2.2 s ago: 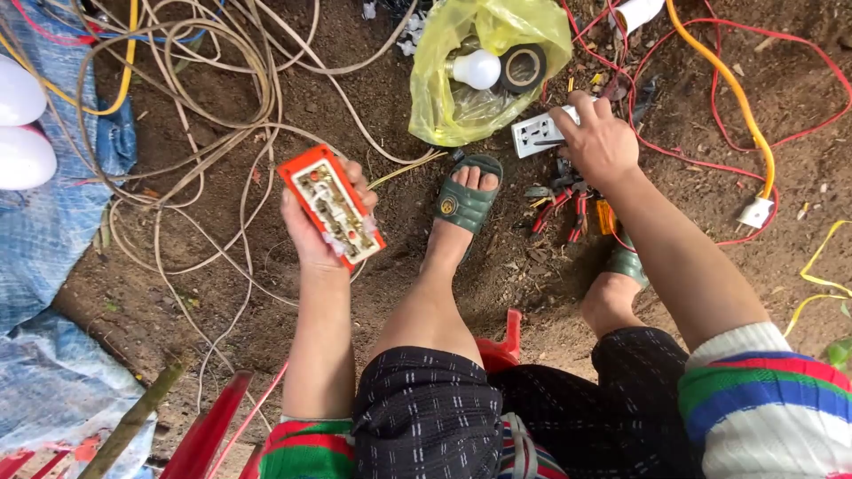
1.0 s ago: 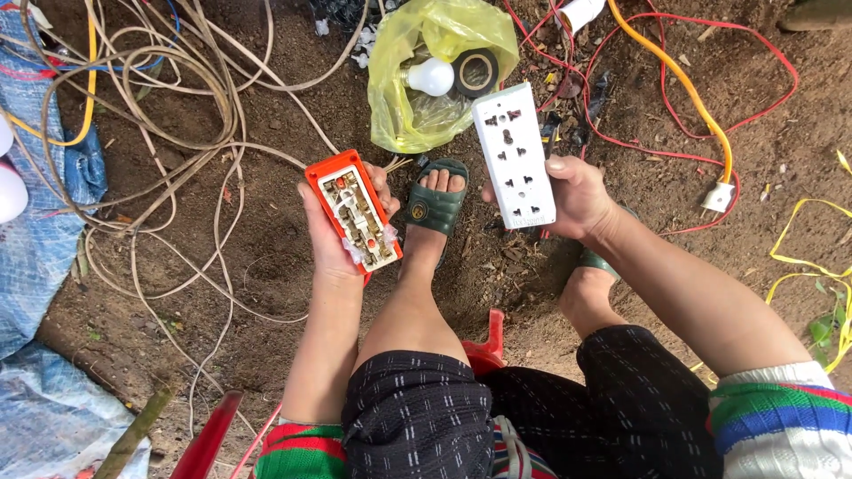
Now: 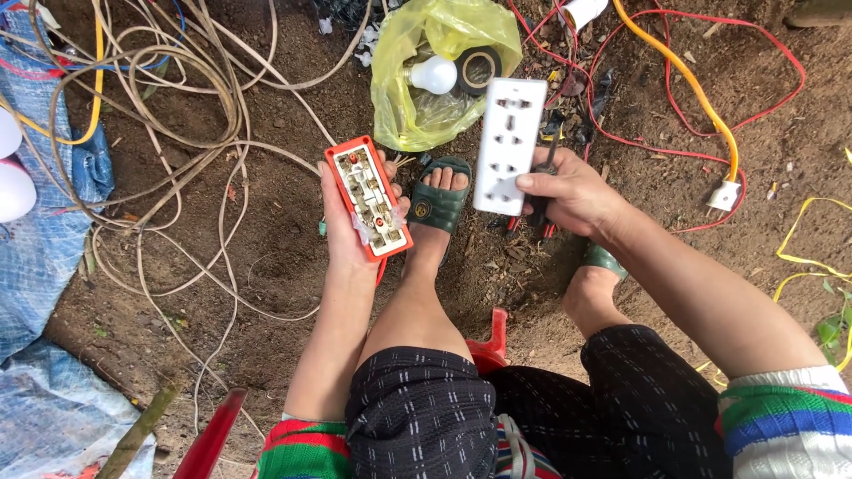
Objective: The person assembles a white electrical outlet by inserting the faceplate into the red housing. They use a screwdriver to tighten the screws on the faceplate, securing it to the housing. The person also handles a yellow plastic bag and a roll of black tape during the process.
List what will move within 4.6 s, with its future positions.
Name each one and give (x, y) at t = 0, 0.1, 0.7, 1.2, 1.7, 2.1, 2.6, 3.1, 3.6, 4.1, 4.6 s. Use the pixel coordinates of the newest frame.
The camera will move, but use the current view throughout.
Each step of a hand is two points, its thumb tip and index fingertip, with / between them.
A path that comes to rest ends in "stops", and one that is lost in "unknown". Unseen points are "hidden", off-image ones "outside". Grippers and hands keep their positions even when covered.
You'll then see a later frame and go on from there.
red outlet housing: (369, 198) (370, 199) (374, 205) (380, 211) (380, 215) (377, 212) (374, 211) (375, 207) stops
white outlet faceplate: (509, 146) (507, 147) (503, 160) (468, 192) (449, 217) (446, 211) (460, 195) (445, 199) (404, 205) stops
black-handled screwdriver: (543, 177) (543, 175) (531, 178) (510, 200) (472, 207) (477, 197) (484, 185) (476, 187) (439, 198) (439, 208) (439, 207)
left hand: (322, 165)/(381, 156) (321, 165)/(382, 156) (323, 166)/(388, 157) (327, 168)/(396, 162) (327, 178)/(399, 168) (326, 173)/(393, 164) (323, 175)/(393, 167) (324, 174)/(389, 163) (362, 173)/(401, 163) (363, 186)/(396, 164) (371, 183)/(410, 160)
right hand: (520, 183)/(509, 168) (513, 185)/(501, 172) (502, 202)/(496, 181) (486, 209)/(473, 176) (451, 230)/(455, 204) (452, 239)/(463, 190) (456, 209)/(476, 180) (440, 211)/(460, 174) (406, 229)/(427, 180) (409, 230)/(425, 183) (405, 235)/(421, 190)

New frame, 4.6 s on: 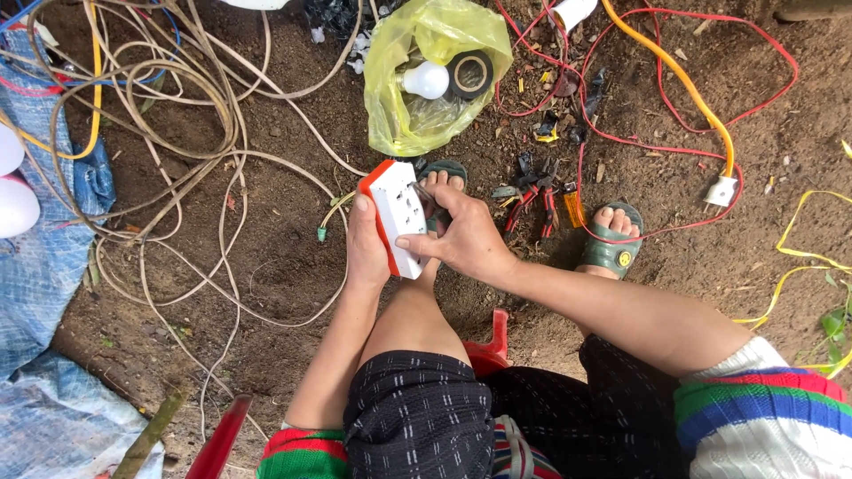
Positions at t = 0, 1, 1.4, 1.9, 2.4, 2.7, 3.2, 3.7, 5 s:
red outlet housing: (375, 213) (328, 184) (316, 188) (327, 188) (321, 191) (320, 191) (330, 196) (338, 184) (335, 186)
white outlet faceplate: (401, 218) (377, 213) (368, 215) (371, 221) (374, 214) (372, 211) (377, 217) (366, 236) (359, 238)
black-handled screwdriver: (434, 213) hidden hidden (550, 140) (442, 234) (426, 230) (426, 230) (493, 151) hidden
left hand: (365, 193)/(404, 168) (328, 198)/(371, 180) (319, 193)/(369, 178) (318, 195)/(379, 174) (322, 198)/(365, 183) (322, 196)/(363, 180) (341, 203)/(373, 176) (317, 217)/(380, 178) (315, 222)/(376, 185)
right hand: (401, 242)/(416, 197) (434, 196)/(445, 172) (551, 162)/(555, 152) (529, 159)/(531, 146) (417, 253)/(420, 225) (405, 263)/(411, 214) (406, 265)/(414, 222) (477, 163)/(475, 151) (477, 69)/(460, 48)

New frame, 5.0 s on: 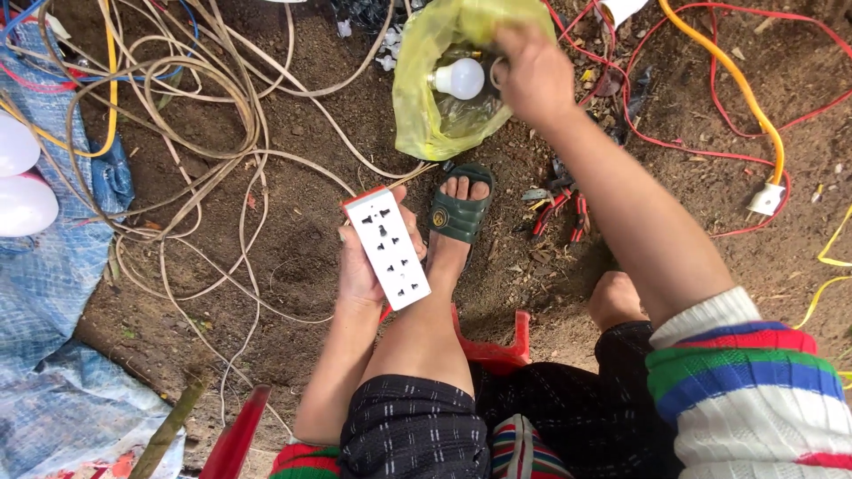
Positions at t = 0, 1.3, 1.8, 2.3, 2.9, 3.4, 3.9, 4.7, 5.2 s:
red outlet housing: (363, 194) (368, 189) (370, 188) (371, 186) (370, 185) (368, 186) (354, 188) (370, 187) (401, 189)
white outlet faceplate: (389, 249) (390, 242) (393, 242) (394, 241) (393, 241) (391, 240) (378, 240) (390, 244) (416, 248)
black-handled screwdriver: hidden (596, 90) (555, 89) (516, 89) (453, 129) (484, 106) (459, 87) (453, 158) (447, 233)
roll of black tape: (499, 73) (556, 63) (605, 52) (587, 72) stops
left hand: (344, 234)/(405, 191) (346, 224)/(410, 185) (347, 223)/(412, 186) (351, 222)/(413, 184) (345, 213)/(410, 183) (346, 219)/(410, 184) (334, 221)/(396, 184) (339, 221)/(411, 187) (373, 221)/(437, 218)
right hand: (512, 63)/(493, 40) (571, 46)/(569, 57) (597, 63)/(610, 62) (498, 100)/(496, 72) (443, 145)/(452, 119) (487, 104)/(487, 105) (477, 79)/(471, 95) (447, 165)/(437, 161) (438, 224)/(428, 225)

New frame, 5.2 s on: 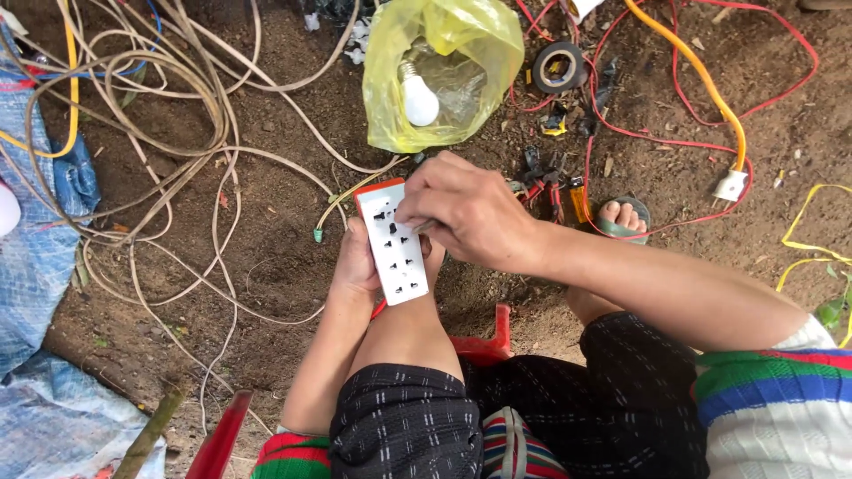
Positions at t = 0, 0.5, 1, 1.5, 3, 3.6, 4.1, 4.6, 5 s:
red outlet housing: (377, 185) (392, 180) (402, 176) (409, 177) (410, 195) (406, 195) stops
white outlet faceplate: (394, 243) (411, 239) (415, 235) (423, 237) (436, 234) (433, 234) stops
black-handled screwdriver: (421, 226) (480, 206) (537, 186) (493, 223) (479, 214) stops
left hand: (349, 217)/(414, 214) (369, 204)/(426, 204) (373, 203)/(444, 182) (389, 195)/(441, 198) (417, 194)/(457, 190) (414, 191)/(454, 188) (410, 189)/(453, 186) (407, 195)/(443, 183) (414, 200)/(442, 187)
right hand: (411, 217)/(402, 219) (424, 207)/(427, 212) (530, 217)/(524, 156) (520, 235)/(503, 210) (525, 221)/(504, 215) (508, 220)/(498, 204) (513, 211)/(499, 200) (509, 217)/(500, 208) (498, 220)/(503, 206)

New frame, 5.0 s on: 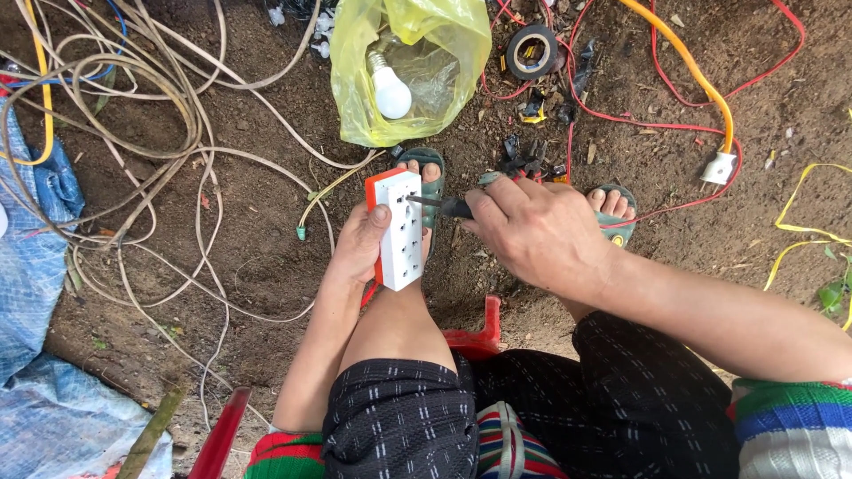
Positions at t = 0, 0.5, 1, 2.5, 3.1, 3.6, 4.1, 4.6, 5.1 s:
red outlet housing: (371, 193) (372, 194) (370, 195) (367, 201) (370, 201) (353, 199) (354, 198) (359, 202) (352, 211)
white outlet faceplate: (399, 230) (399, 229) (397, 229) (389, 227) (391, 228) (382, 225) stops
black-handled screwdriver: (449, 206) (454, 209) (447, 207) (449, 208) (445, 208) (426, 202) (427, 200) (436, 206) (419, 209)
left hand: (383, 198)/(415, 183) (389, 202)/(413, 190) (388, 201)/(415, 186) (387, 206)/(396, 204) (392, 214)/(393, 184) (374, 203)/(388, 201) (374, 208)/(379, 177) (383, 218)/(389, 182) (405, 228)/(398, 192)
right hand: (466, 217)/(471, 202) (473, 217)/(454, 199) (468, 214)/(462, 204) (457, 220)/(450, 204) (454, 216)/(443, 200) (453, 209)/(430, 177) (447, 207)/(433, 175) (444, 210)/(442, 199) (454, 220)/(424, 179)

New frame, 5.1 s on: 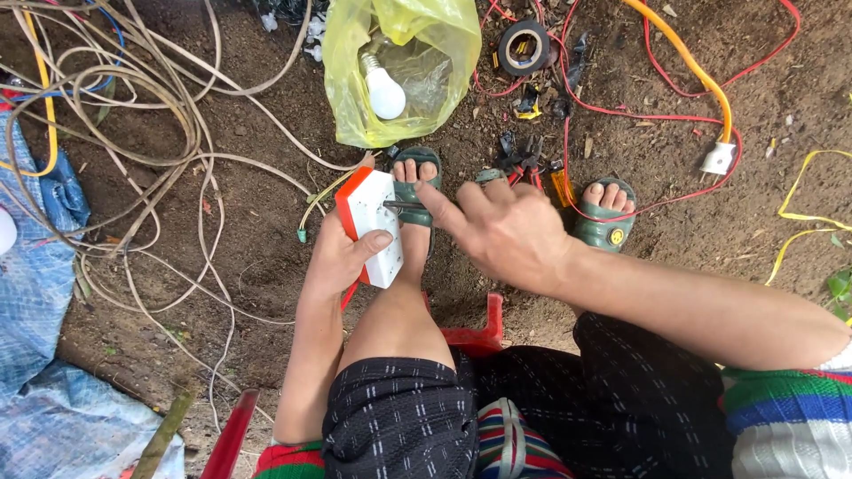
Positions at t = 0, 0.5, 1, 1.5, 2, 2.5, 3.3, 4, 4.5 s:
red outlet housing: (347, 210) (360, 210) (358, 206) (364, 207) (356, 206) (313, 207) (296, 219) (300, 218) (339, 180)
white outlet faceplate: (378, 226) (385, 227) (382, 224) (383, 227) (378, 223) (347, 222) (329, 228) (331, 228) (358, 180)
black-handled screwdriver: (414, 206) (432, 210) (444, 211) (438, 212) (453, 227) (428, 85) (534, 19) (461, 101) (393, 86)
yellow plastic bag: (401, 69) (401, 69) (401, 69) (401, 69) (401, 69) (395, 70) (419, 69) stops
left hand: (400, 226)/(393, 190) (395, 225)/(369, 161) (396, 221)/(371, 167) (401, 226)/(370, 165) (397, 223)/(366, 165) (351, 211)/(327, 164) (332, 218)/(315, 171) (337, 219)/(318, 169) (363, 158)/(362, 149)
right hand: (449, 217)/(417, 177) (444, 221)/(438, 195) (446, 221)/(438, 187) (443, 223)/(445, 211) (437, 210)/(427, 234) (428, 100)/(428, 70) (505, 48)/(509, 46) (442, 103)/(433, 90) (390, 106)/(387, 73)

